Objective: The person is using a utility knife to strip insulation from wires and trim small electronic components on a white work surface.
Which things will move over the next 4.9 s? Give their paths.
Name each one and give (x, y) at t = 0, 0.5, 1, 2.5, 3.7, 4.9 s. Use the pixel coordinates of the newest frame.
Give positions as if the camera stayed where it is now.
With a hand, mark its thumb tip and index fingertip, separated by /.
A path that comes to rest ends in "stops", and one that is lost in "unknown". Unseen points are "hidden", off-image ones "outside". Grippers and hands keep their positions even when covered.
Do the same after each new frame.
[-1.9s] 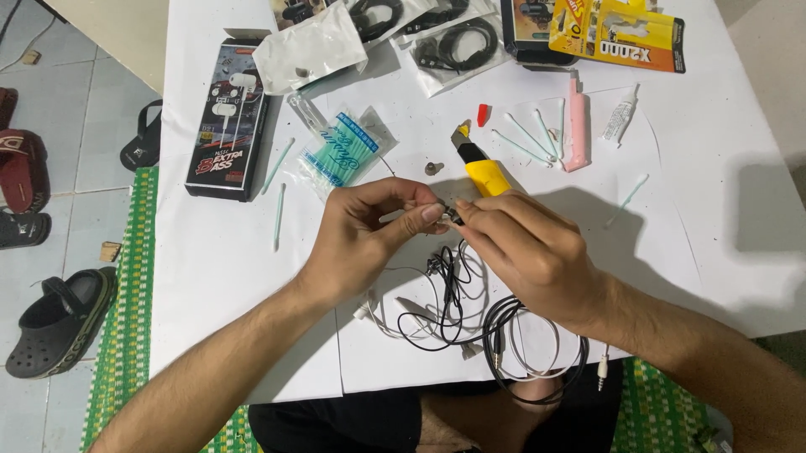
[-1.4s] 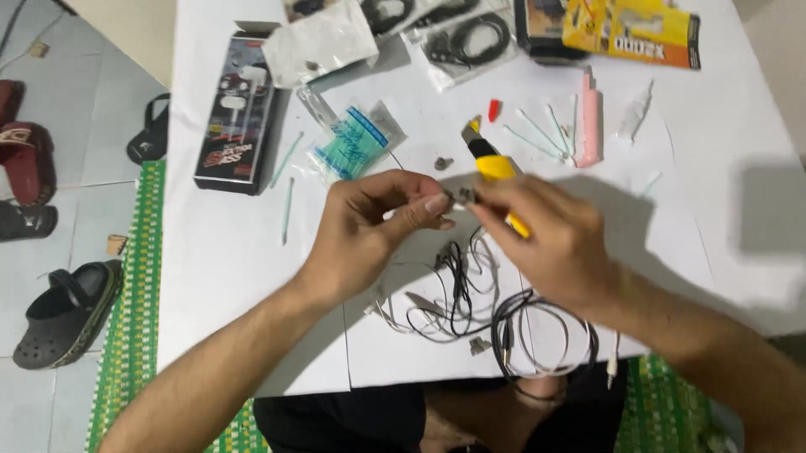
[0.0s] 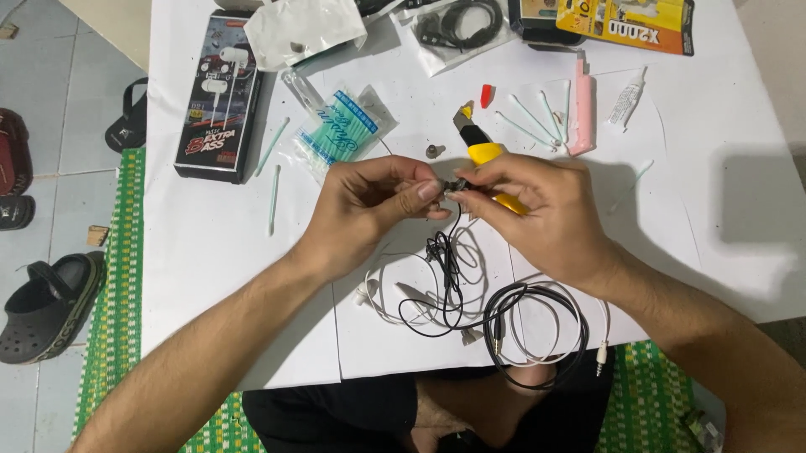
small gray ear tip: (440, 186) (440, 186) (435, 180) (450, 186) (459, 187) (435, 158)
left hand: (437, 189)/(440, 185) (434, 186)/(437, 186) (426, 176)/(434, 182) (441, 188)/(444, 184) (450, 197)/(451, 189) (433, 185)/(416, 147)
right hand: (467, 198)/(472, 182) (467, 201)/(473, 188) (466, 201)/(471, 192) (469, 204)/(479, 193) (463, 206)/(470, 198) (478, 169)/(477, 142)

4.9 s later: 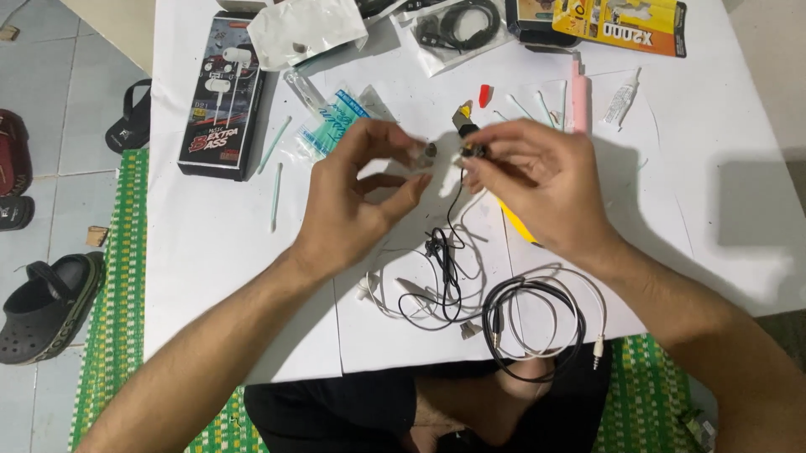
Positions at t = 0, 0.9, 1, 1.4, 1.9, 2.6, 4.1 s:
yellow and black utility knife: (508, 208) (508, 208) (503, 184) (500, 156) (474, 198) stops
small gray ear tip: (429, 151) (458, 163) stops
left hand: (429, 181)/(412, 144) (411, 152)/(417, 166) (408, 155)/(415, 168) (408, 159)/(415, 171) (416, 159)/(418, 171) (414, 160)/(418, 170) (422, 152)/(424, 161)
right hand: (472, 165)/(472, 140) (474, 145)/(487, 131) (464, 161)/(492, 139) (476, 158)/(498, 153) (460, 181)/(473, 220) (456, 193)/(478, 218) (454, 194)/(463, 216)

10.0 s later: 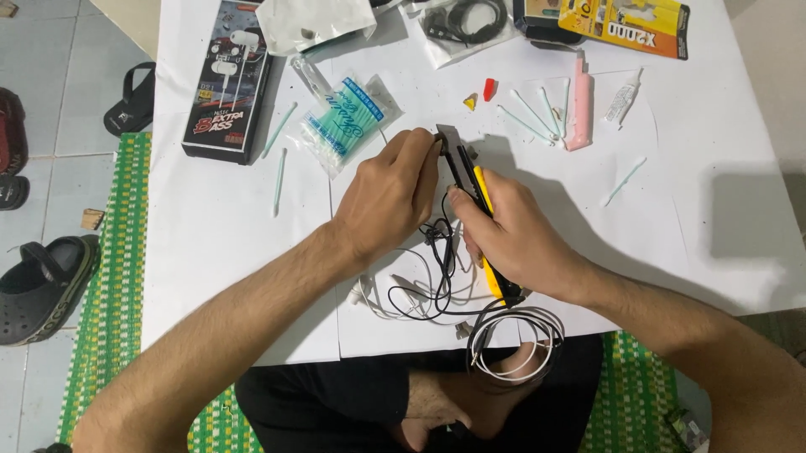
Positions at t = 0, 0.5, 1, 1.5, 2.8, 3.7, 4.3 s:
yellow and black utility knife: (477, 201) (474, 202) (474, 202) (478, 200) (494, 161) (501, 160) (494, 162)
left hand: (431, 148)/(434, 156) (429, 137)/(430, 143) (428, 139)/(431, 147) (431, 142)/(435, 151) (435, 158)/(444, 160) (439, 170)/(436, 185) (437, 157)/(443, 193)
right hand: (453, 192)/(460, 223) (452, 189)/(459, 218) (449, 190)/(460, 222) (451, 187)/(464, 224) (461, 167)/(453, 154) (468, 146)/(464, 148) (461, 163)/(457, 160)

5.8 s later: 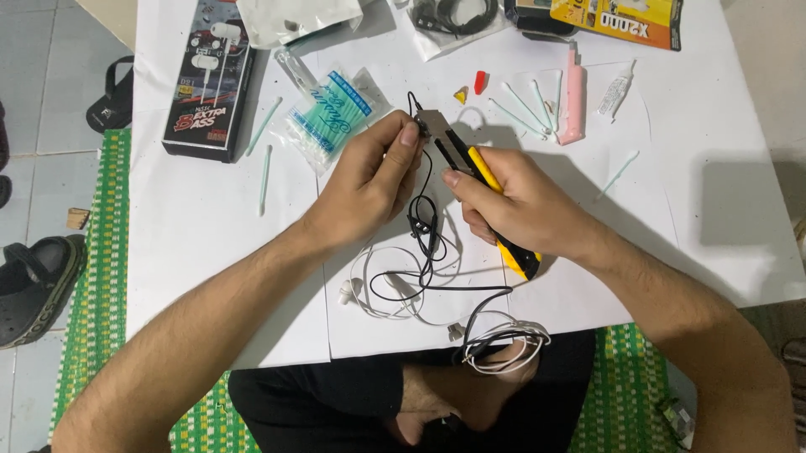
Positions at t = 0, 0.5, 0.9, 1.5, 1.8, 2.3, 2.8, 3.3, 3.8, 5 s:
left hand: (405, 125)/(421, 163) (416, 132)/(424, 163) (411, 124)/(424, 163) (413, 135)/(423, 170) (420, 137)/(425, 169) (406, 125)/(424, 162) (412, 126)/(424, 160) (419, 134)/(427, 165) (407, 122)/(423, 161) (408, 122)/(430, 155)
right hand: (454, 176)/(467, 201) (456, 173)/(464, 204) (455, 170)/(464, 202) (449, 173)/(463, 211) (450, 170)/(466, 210) (449, 171)/(468, 213) stops

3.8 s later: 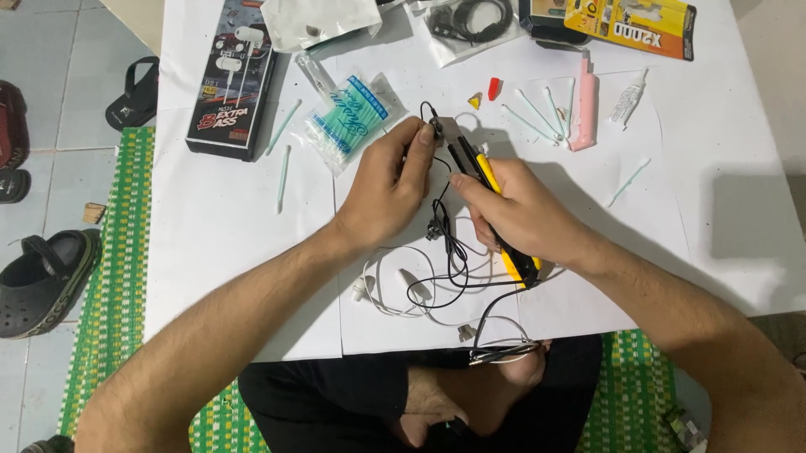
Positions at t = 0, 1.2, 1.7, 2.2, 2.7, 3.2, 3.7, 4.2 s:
left hand: (422, 128)/(436, 166) (423, 129)/(443, 161) (431, 130)/(443, 159) (431, 134)/(441, 165) (427, 130)/(439, 155) (437, 140)/(442, 164) (428, 127)/(438, 156) (424, 126)/(441, 160)

